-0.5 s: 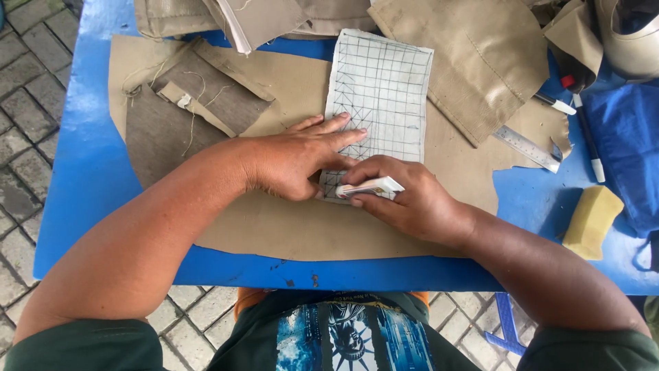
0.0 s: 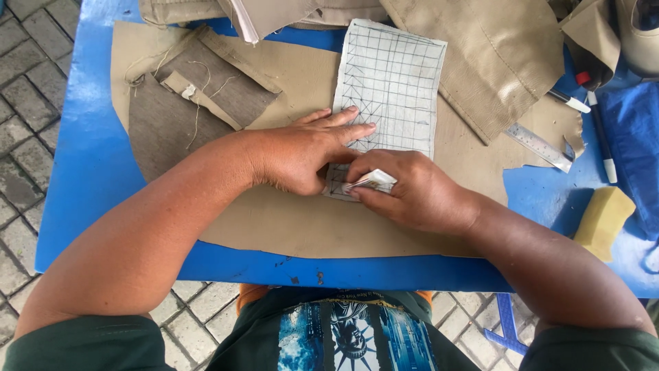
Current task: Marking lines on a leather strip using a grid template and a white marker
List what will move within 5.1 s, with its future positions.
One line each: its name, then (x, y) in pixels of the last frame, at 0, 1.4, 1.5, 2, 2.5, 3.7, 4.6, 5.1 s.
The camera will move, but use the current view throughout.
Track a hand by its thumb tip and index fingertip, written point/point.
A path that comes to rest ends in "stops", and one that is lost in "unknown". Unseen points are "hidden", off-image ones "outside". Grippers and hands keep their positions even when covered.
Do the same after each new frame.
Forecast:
white grid-marked strip with black backing: (387, 108) (388, 107) (387, 103) (390, 102) (387, 101) (385, 98) (386, 99) (388, 93)
small white tube-like marker: (372, 182) (449, 172) (448, 166) (438, 171) (436, 173) (391, 129) (443, 175) (443, 148)
left hand: (321, 190)/(361, 167) (348, 197)/(342, 172) (347, 174)/(341, 166) (348, 161)/(331, 156) (370, 203)/(372, 172) (378, 258)/(377, 174) (368, 199)/(361, 170) (355, 136)/(356, 121)
right hand: (356, 188)/(347, 179) (424, 181)/(428, 175) (425, 174)/(427, 165) (424, 171)/(423, 161) (426, 171)/(423, 161) (371, 140)/(368, 137) (421, 184)/(427, 168) (426, 147)/(423, 131)

